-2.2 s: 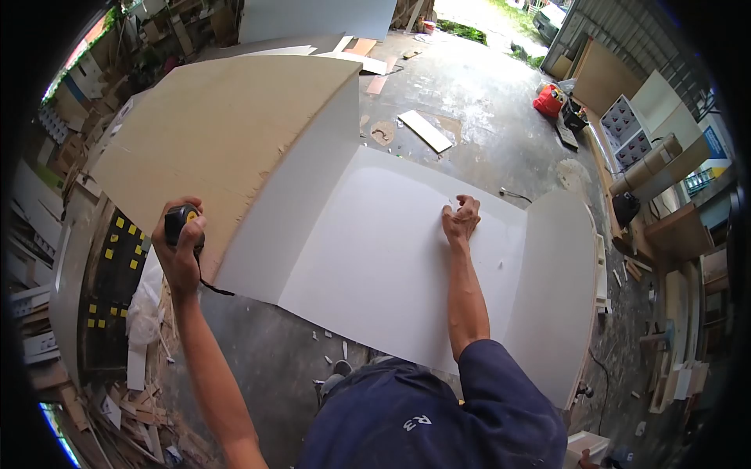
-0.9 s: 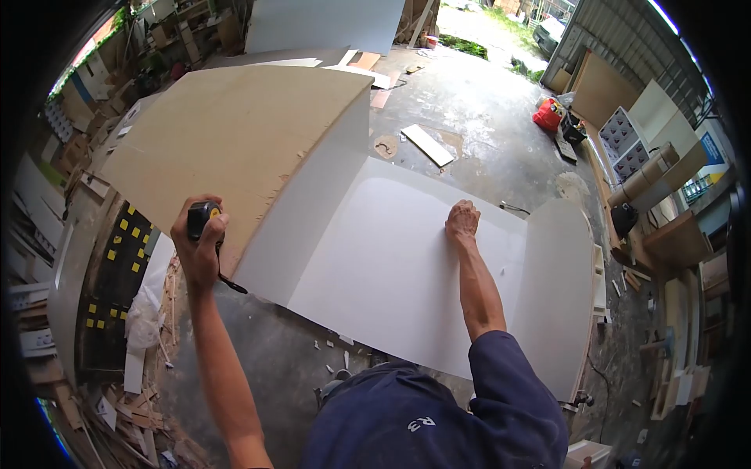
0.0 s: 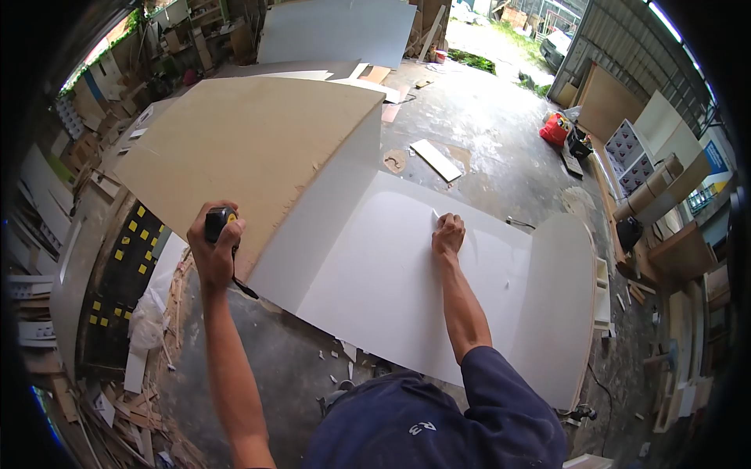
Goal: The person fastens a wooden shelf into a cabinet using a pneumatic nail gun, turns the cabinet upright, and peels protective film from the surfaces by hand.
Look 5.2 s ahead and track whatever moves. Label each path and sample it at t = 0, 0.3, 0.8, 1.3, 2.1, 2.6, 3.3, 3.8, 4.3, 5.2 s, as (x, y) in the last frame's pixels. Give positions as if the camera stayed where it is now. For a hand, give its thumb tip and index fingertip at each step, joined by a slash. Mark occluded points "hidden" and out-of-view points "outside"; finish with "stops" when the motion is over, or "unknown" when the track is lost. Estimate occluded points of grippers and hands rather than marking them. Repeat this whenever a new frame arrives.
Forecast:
black tape measure with strap: (221, 224) (219, 222) (219, 204) (230, 204) (251, 204) stops
white protective film: (432, 218) (408, 219) (387, 251) (375, 307) (360, 357) (341, 380) (285, 412) (270, 396) (279, 385) (283, 380)
left hand: (237, 221)/(235, 212) (239, 219)/(235, 211) (239, 200)/(228, 211) (303, 218)/(280, 178) (350, 380)/(363, 361) (350, 417)/(348, 402) (294, 429)/(299, 440) (276, 413)/(281, 424) (285, 404)/(286, 412) (288, 398)/(288, 407)
right hand: (442, 220)/(441, 222) (415, 239)/(414, 239) (409, 287)/(409, 287) (417, 354)/(417, 355) (443, 339)/(439, 341) (470, 253)/(465, 256) (326, 311)/(325, 308) (333, 377)/(332, 373) (330, 318)/(328, 304) (331, 323)/(329, 315)

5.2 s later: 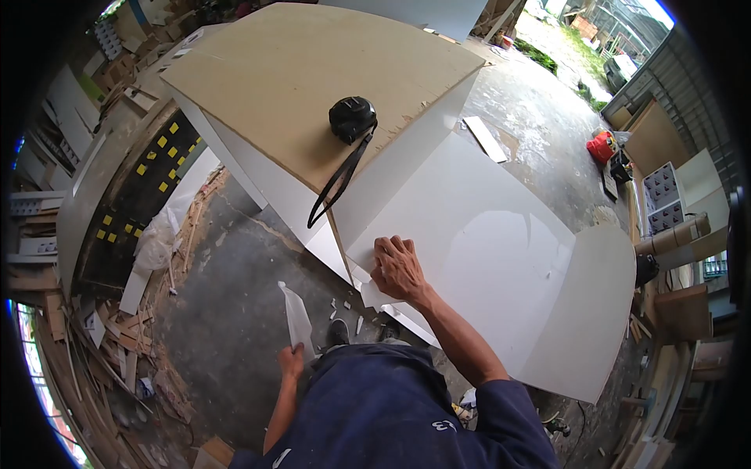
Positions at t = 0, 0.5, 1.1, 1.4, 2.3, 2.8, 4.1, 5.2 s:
white protective film: (297, 322) (295, 318) (324, 296) (374, 302) (259, 347) (341, 329) (341, 341) (390, 306)
left hand: (301, 343)/(298, 351) (298, 338)/(297, 345) (310, 323)/(306, 325) (352, 328)/(348, 321) (252, 339)/(246, 343) (355, 325)/(359, 307) (333, 331)/(328, 332) (389, 295)/(393, 276)
right hand: (380, 270)/(381, 261) (388, 262)/(386, 250) (374, 357)/(379, 352) (370, 335)/(371, 330) (384, 287)/(384, 280) (462, 354)/(463, 353) (516, 219)/(518, 215) (513, 232)/(514, 231)

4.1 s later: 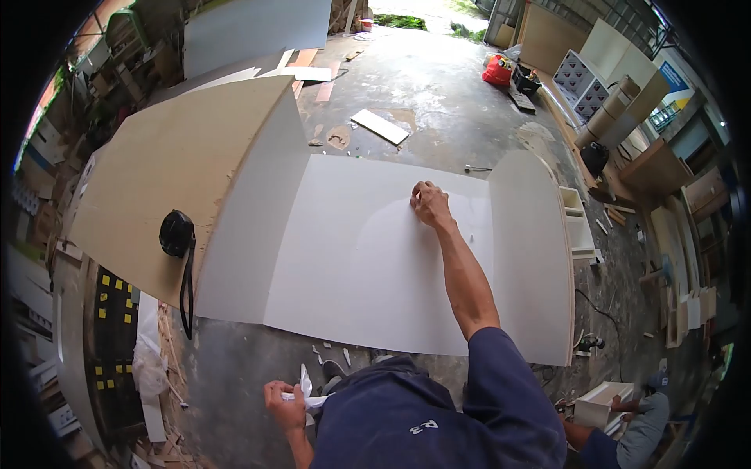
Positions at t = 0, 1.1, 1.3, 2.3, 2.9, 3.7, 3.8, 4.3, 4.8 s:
white protective film: (305, 395) (316, 354) (343, 333) (356, 373) (239, 410) (284, 389) (287, 389) (300, 389) (308, 383)
left hand: (295, 390)/(289, 393) (312, 344)/(303, 328) (342, 321)/(332, 299) (336, 409)/(342, 393) (231, 422)/(222, 418) (275, 397)/(272, 395) (276, 396)/(272, 396) (301, 392)/(291, 385) (301, 379)/(300, 387)
right hand: (414, 200)/(415, 194) (413, 217)/(413, 216) (405, 254)/(407, 254) (369, 260)/(369, 253) (359, 258)/(358, 249) (356, 249)/(357, 250) (362, 247)/(361, 248) (333, 394)/(329, 388) (352, 274)/(348, 266)

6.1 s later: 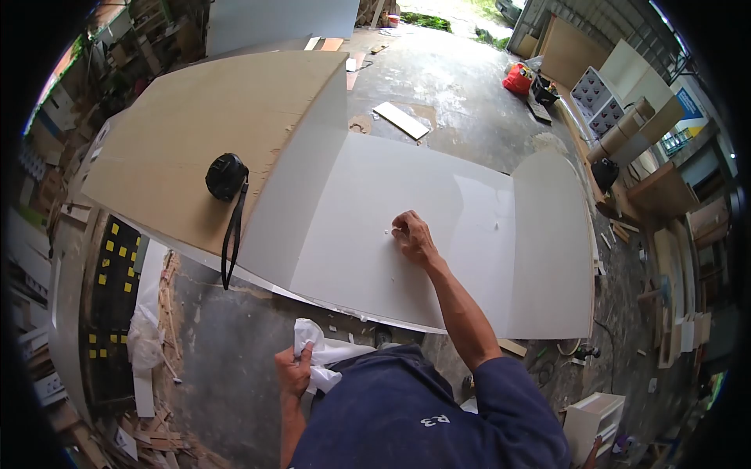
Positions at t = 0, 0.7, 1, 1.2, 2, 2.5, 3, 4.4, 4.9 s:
white protective film: (320, 353) (327, 351) (356, 347) (358, 347) (334, 351) (335, 352) (342, 347) (316, 378) (317, 372)
left hand: (310, 345)/(309, 351) (319, 344)/(316, 346) (359, 361)/(354, 342) (363, 357)/(364, 338) (328, 344)/(324, 342) (331, 344)/(328, 343) (349, 362)/(341, 339) (302, 385)/(301, 392) (300, 374)/(300, 380)
right hand: (395, 230)/(395, 226) (395, 288)/(392, 286) (366, 378)/(367, 371) (366, 338)/(366, 335) (394, 285)/(395, 284) (392, 279)/(394, 279) (337, 353)/(340, 343) (459, 187)/(455, 177) (461, 182)/(459, 175)

